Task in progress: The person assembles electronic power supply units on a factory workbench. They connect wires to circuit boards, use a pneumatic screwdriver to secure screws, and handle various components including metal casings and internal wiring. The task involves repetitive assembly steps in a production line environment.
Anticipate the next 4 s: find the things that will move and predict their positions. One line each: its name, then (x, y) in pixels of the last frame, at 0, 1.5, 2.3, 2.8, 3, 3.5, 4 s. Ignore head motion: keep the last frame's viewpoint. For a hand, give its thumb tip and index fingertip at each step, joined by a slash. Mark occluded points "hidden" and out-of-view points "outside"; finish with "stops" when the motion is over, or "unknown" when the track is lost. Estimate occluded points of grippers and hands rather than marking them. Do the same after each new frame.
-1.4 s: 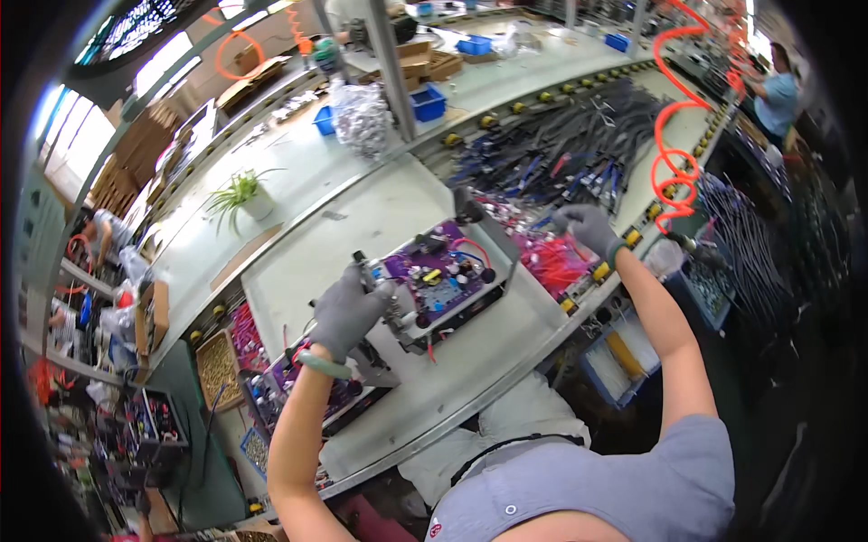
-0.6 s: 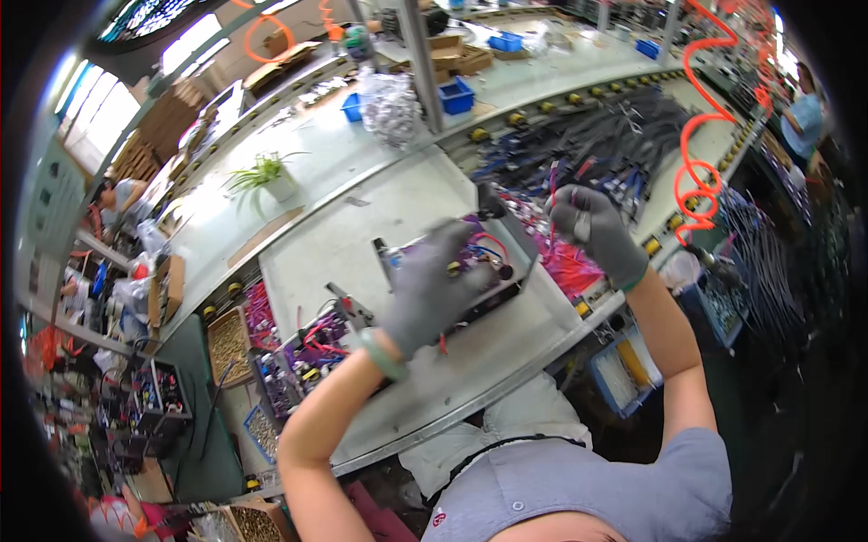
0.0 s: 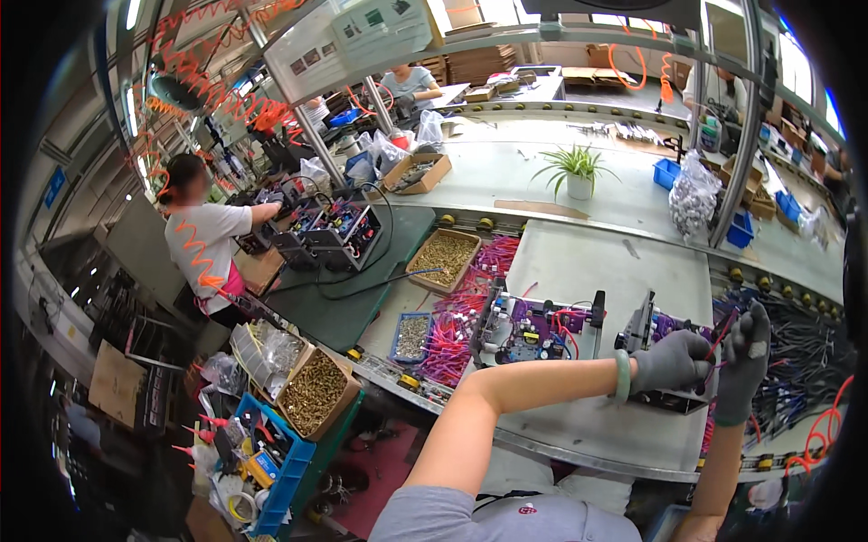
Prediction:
short red wire with connectors: (723, 332) (689, 307) (690, 338) (688, 335) (686, 331) stops
left hand: (705, 368)/(710, 364) (690, 323)/(686, 321) (682, 350)/(683, 345) (681, 354)/(677, 349) (686, 349)/(679, 343) (687, 342)/(679, 339) (677, 345)/(677, 342)
right hand: (762, 320)/(752, 302) (698, 356)/(700, 356) (698, 358)/(699, 356) (700, 362)/(695, 354) (699, 362)/(694, 358) (705, 341)/(709, 336) (703, 337)/(712, 339)

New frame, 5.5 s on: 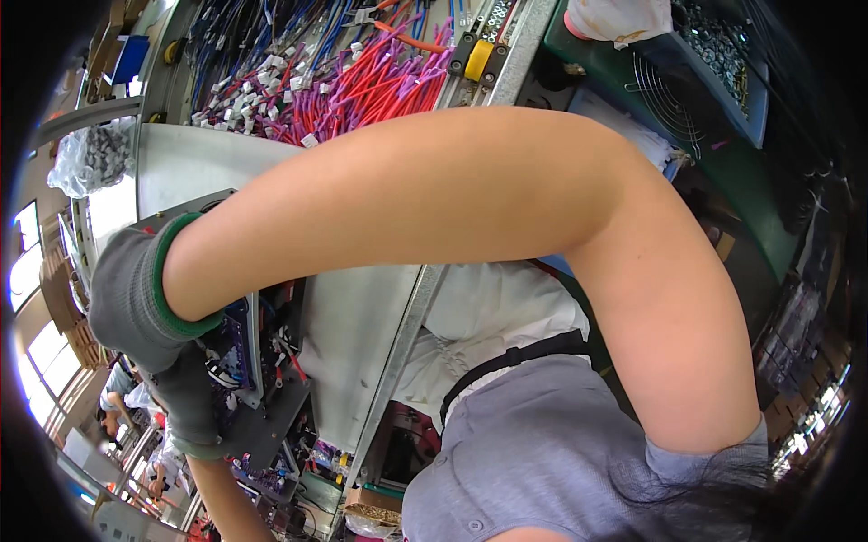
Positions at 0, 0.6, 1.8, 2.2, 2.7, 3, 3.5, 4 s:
short red wire with connectors: hidden hidden (156, 331) (210, 287) (148, 271) (158, 245) (178, 204) (187, 197)
left hand: (181, 334)/(172, 321) (154, 297)/(150, 289) (190, 300)/(191, 287) (206, 286)/(205, 268) (163, 256)/(170, 233) (165, 245)/(168, 227) (186, 225)/(200, 219) (193, 227)/(207, 218)
right hand: (183, 345)/(168, 317) (119, 339)/(116, 295) (140, 285)/(143, 280) (156, 265)/(154, 258) (130, 263)/(124, 259) (155, 239)/(145, 229) (157, 199)/(158, 183) (174, 182)/(167, 175)

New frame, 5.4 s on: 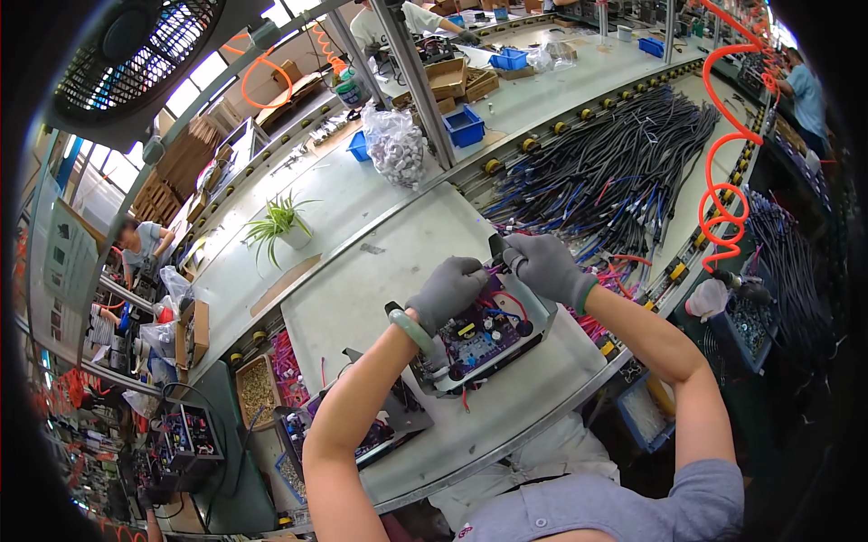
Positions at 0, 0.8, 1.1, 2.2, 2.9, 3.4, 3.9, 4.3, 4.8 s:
left hand: (482, 275)/(482, 283) (489, 275)/(487, 277) (484, 274)/(481, 278) (490, 269)/(486, 270) (288, 456)/(282, 442) (375, 462)/(360, 456) (353, 463)/(357, 453) (320, 413)/(314, 404) (307, 421)/(301, 413)
right hand: (508, 251)/(512, 255) (514, 256)/(514, 257) (511, 252)/(515, 256) (508, 246)/(509, 246) (593, 269)/(594, 267) (588, 273)/(590, 269) (579, 299)/(576, 285) (628, 234)/(625, 229) (622, 238)/(618, 235)

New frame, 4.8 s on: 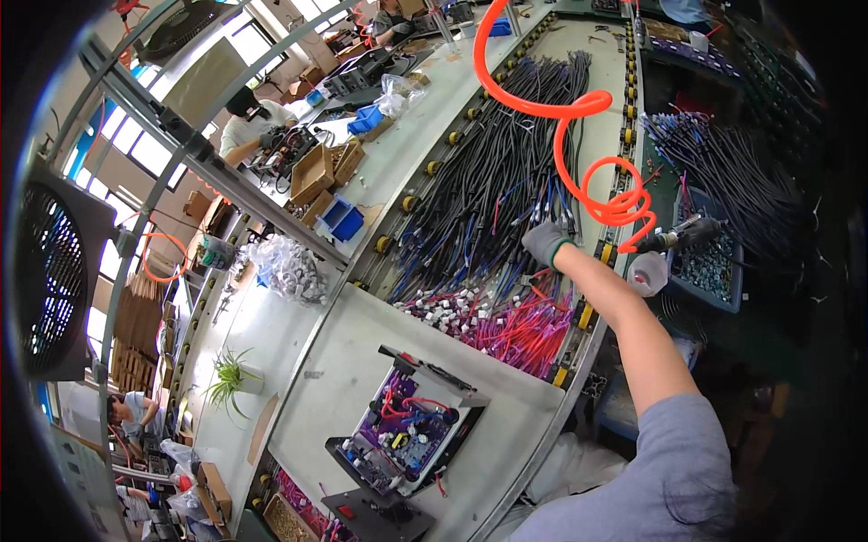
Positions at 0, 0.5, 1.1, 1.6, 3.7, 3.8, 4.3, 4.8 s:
black power cable with blue leads: (548, 217) (538, 216) (536, 209) (547, 188) (418, 473) (411, 482) (416, 475) (430, 468)
left hand: (335, 541)/(329, 535) outside outside outside outside outside (333, 528)/(332, 523) (355, 518)/(356, 520)
right hand: (536, 245)/(532, 243) (535, 257)/(514, 240) (525, 249)/(520, 245) (519, 241)/(518, 233) (395, 518)/(371, 519) (373, 523)/(344, 524) (336, 523)/(316, 520) (360, 510)/(340, 481)

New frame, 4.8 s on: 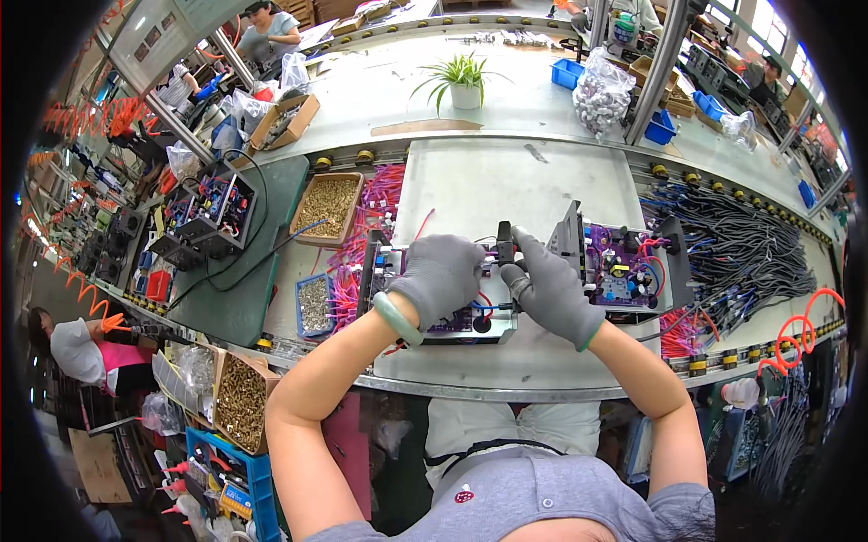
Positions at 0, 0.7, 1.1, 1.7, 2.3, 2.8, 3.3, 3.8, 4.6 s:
black power cable with blue leads: (522, 308) (520, 321) (517, 305) (600, 335) (589, 329) stops
black power cable with blue leads: hidden hidden hidden hidden hidden hidden (718, 276) (719, 325) (709, 297)
left hand: (474, 266)/(465, 268) (482, 269)/(475, 270) (479, 267)/(470, 265) (473, 267)/(468, 265) (452, 265)/(454, 260) (354, 246)/(358, 224) (391, 221)/(384, 211) (627, 283)/(651, 244) (674, 229)/(670, 224)
right hand: (507, 269)/(519, 231) (515, 270)/(521, 232) (507, 272)/(513, 227) (505, 279)/(518, 236) (492, 293)/(494, 260) (723, 285)/(725, 276) (717, 279)/(720, 284) (710, 293)/(717, 281) (692, 304)/(695, 282)

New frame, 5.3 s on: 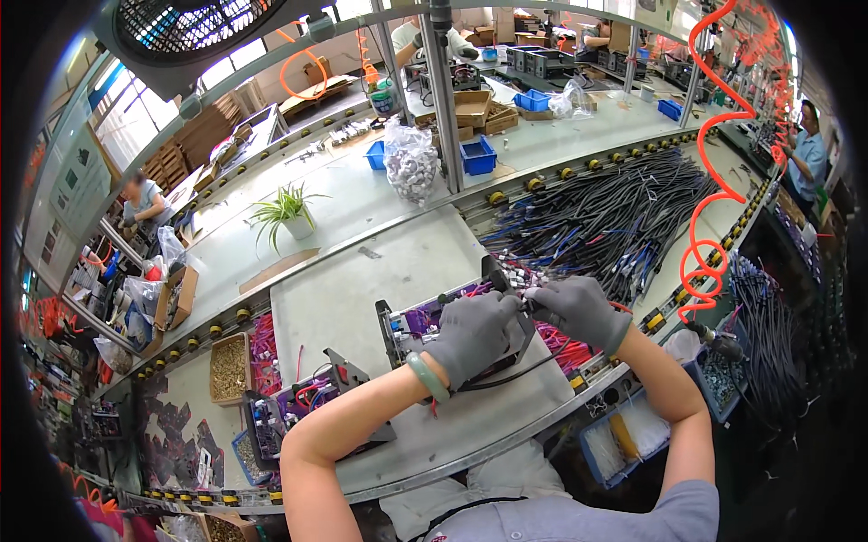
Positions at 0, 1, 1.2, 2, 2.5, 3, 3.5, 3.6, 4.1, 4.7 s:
black power cable with blue leads: (540, 306) (538, 308) (537, 311) (532, 318) (524, 321) (516, 320) (517, 323) (517, 322) (513, 324) (514, 317)
left hand: (509, 315)/(513, 307) (446, 317)/(438, 317) (487, 272)/(485, 276) (479, 299)/(471, 299) (480, 300)/(471, 300) (481, 298)/(474, 298) (480, 297)/(473, 294) (476, 298)/(465, 298) (474, 297)/(466, 298) (453, 293)/(449, 287)
right hand: (532, 317)/(533, 299) (553, 305)/(547, 278) (531, 281)/(524, 258) (500, 286)/(498, 264) (507, 290)/(500, 269) (500, 287)/(501, 272) (499, 284)/(499, 268) (500, 289)/(499, 269) (503, 296)/(499, 280) (501, 284)/(498, 273)

